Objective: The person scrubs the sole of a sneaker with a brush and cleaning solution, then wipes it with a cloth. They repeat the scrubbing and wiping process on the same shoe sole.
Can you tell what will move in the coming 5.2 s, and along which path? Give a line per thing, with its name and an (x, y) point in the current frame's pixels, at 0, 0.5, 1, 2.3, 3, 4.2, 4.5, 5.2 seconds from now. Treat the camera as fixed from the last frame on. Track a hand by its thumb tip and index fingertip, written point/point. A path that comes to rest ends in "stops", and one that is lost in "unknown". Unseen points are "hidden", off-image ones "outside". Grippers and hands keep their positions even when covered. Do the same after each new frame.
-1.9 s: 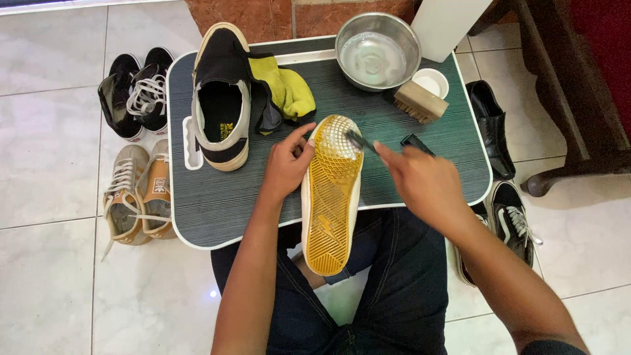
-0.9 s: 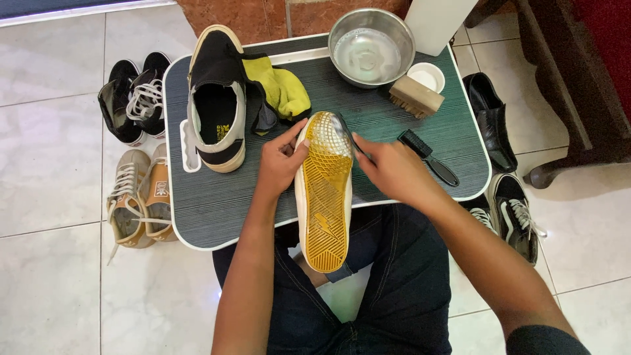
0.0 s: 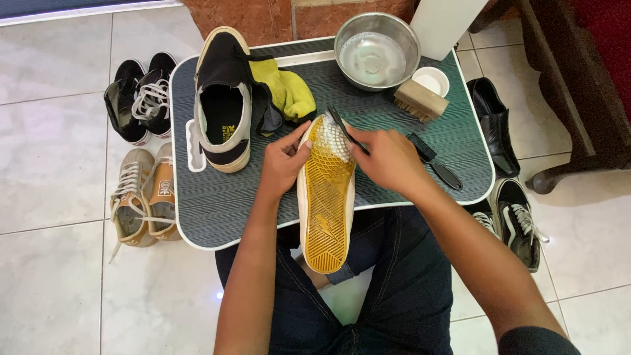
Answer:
black toothbrush: (351, 135) (354, 135) (373, 168) (347, 155) (339, 130) (350, 129) (365, 149) (364, 165)
right hand: (355, 144)/(347, 128) (360, 144)/(353, 130) (383, 182)/(375, 166) (357, 168)/(350, 153) (341, 136)/(336, 123) (356, 138)/(352, 124) (374, 162)/(370, 147) (375, 178)/(367, 162)

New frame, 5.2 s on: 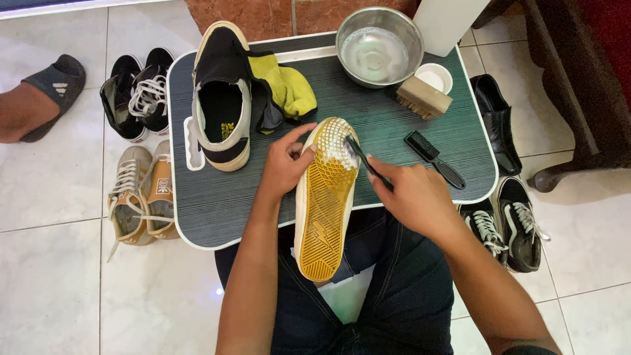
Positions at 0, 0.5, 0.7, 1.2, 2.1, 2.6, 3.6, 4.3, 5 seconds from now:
black toothbrush: (369, 165) (377, 163) (379, 168) (379, 174) (381, 134) (388, 149) stops
yellow-green and grey cloth: (282, 91) (282, 91) (282, 91) (282, 91) (282, 91) (274, 87) (327, 129) (333, 187) (328, 130)
left hand: (312, 148)/(317, 125) (311, 148)/(315, 125) (312, 148)/(316, 125) (311, 148)/(314, 126) (311, 148)/(315, 125) (313, 147)/(313, 126) (312, 148)/(299, 140) stops
right hand: (379, 178)/(371, 162) (384, 175)/(375, 156) (382, 180)/(374, 162) (381, 189)/(375, 170) (370, 137)/(377, 123) (276, 110)/(289, 82) (342, 157)/(326, 132) (359, 216)/(331, 198) (339, 157)/(325, 132)

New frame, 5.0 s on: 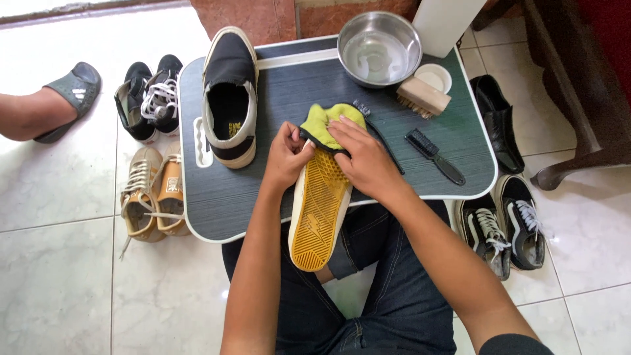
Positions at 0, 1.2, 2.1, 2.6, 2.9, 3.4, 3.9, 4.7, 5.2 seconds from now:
yellow-green and grey cloth: (330, 127) (335, 134) (339, 134) (330, 131) (326, 129) (329, 127) (324, 124) (340, 126) (351, 130)
right hand: (341, 152)/(327, 129) (349, 172)/(336, 153) (353, 146)/(343, 145) (343, 161)/(335, 151) (338, 158)/(325, 145) (344, 150)/(345, 150) (336, 143)/(327, 139) (349, 146)/(358, 143) (346, 128)/(350, 136)

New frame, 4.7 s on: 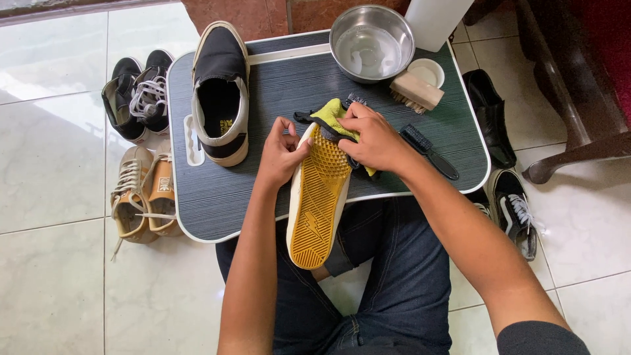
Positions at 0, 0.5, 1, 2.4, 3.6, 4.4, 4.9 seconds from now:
yellow-green and grey cloth: (332, 122) (343, 126) (335, 123) (341, 163) (341, 143) (327, 125) (329, 125)
left hand: (312, 140)/(295, 133) (311, 141)/(295, 134) (311, 140)/(295, 133) (308, 140)/(301, 127) (309, 140)/(308, 122) stops
right hand: (342, 143)/(351, 140) (338, 124)/(342, 133) (344, 147)/(351, 143) (327, 207)/(332, 190) (342, 178)/(340, 161) (314, 142)/(314, 130) (314, 147)/(315, 137)

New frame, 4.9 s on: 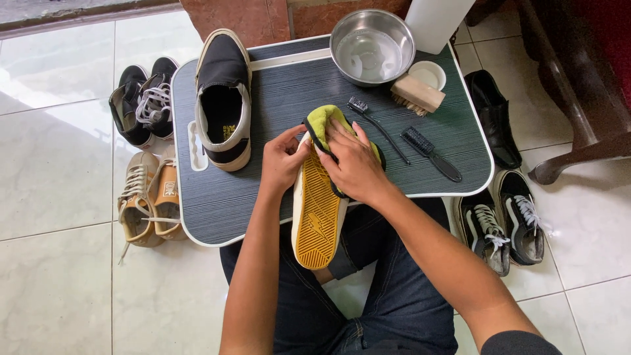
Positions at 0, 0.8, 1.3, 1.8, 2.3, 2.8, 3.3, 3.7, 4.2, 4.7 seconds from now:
sneaker with yellow rubber sole: (320, 192) (320, 190) (321, 191) (321, 190) (322, 189) (323, 191) (323, 191) (323, 192) (325, 186) (313, 153)
black toothbrush: (382, 129) (382, 129) (382, 129) (382, 129) (382, 129) (379, 126) (376, 123) (379, 130) (388, 127) (408, 45)
yellow-green and grey cloth: (330, 128) (323, 133) (342, 116) (353, 132) (369, 194) (296, 64) (271, 108) stops
left hand: (308, 143)/(306, 126) (309, 143)/(308, 124) (309, 141)/(306, 125) (309, 142)/(307, 125) (308, 141)/(308, 124) (309, 140)/(312, 128) (309, 142)/(309, 126) (310, 143)/(309, 127) (313, 156)/(315, 161) (284, 118)/(303, 120)
right hand: (315, 151)/(317, 141) (317, 156)/(323, 146) (337, 134)/(342, 132) (352, 160)/(351, 151) (367, 180)/(366, 194) (314, 10)/(304, 15) (360, 121)/(363, 111) (385, 150)/(390, 131) (402, 142)/(397, 129) (418, 60)/(416, 45)

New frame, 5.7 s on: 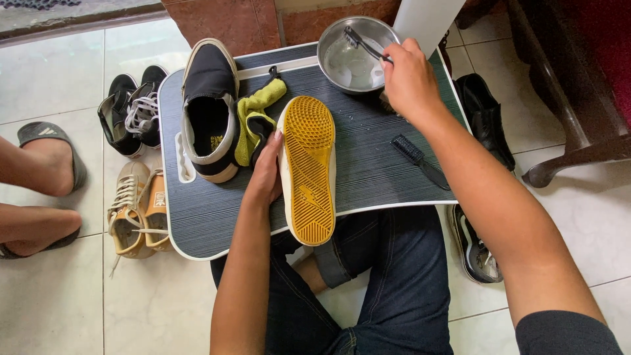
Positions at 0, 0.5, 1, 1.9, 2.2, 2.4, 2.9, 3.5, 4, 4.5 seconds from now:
black toothbrush: (376, 53) (385, 56) (395, 57) (327, 166) (329, 171) (336, 152) (341, 136) (334, 143) (333, 141) (341, 139)
left hand: (280, 132)/(296, 133) (280, 135)/(289, 126) (280, 134)/(276, 132) (275, 129)/(290, 136) (273, 129)/(287, 139) (283, 125)/(300, 132) (279, 129)/(294, 135) (283, 129)/(291, 138) (276, 135)/(283, 142) (286, 132)/(295, 138)
right hand: (384, 61)/(384, 58) (398, 64)/(398, 52) (408, 60)/(413, 81) (349, 177)/(332, 162) (338, 172)/(335, 173) (342, 151)/(350, 153) (346, 134)/(356, 134) (331, 141)/(342, 139) (330, 136)/(341, 136) (343, 135)/(353, 135)

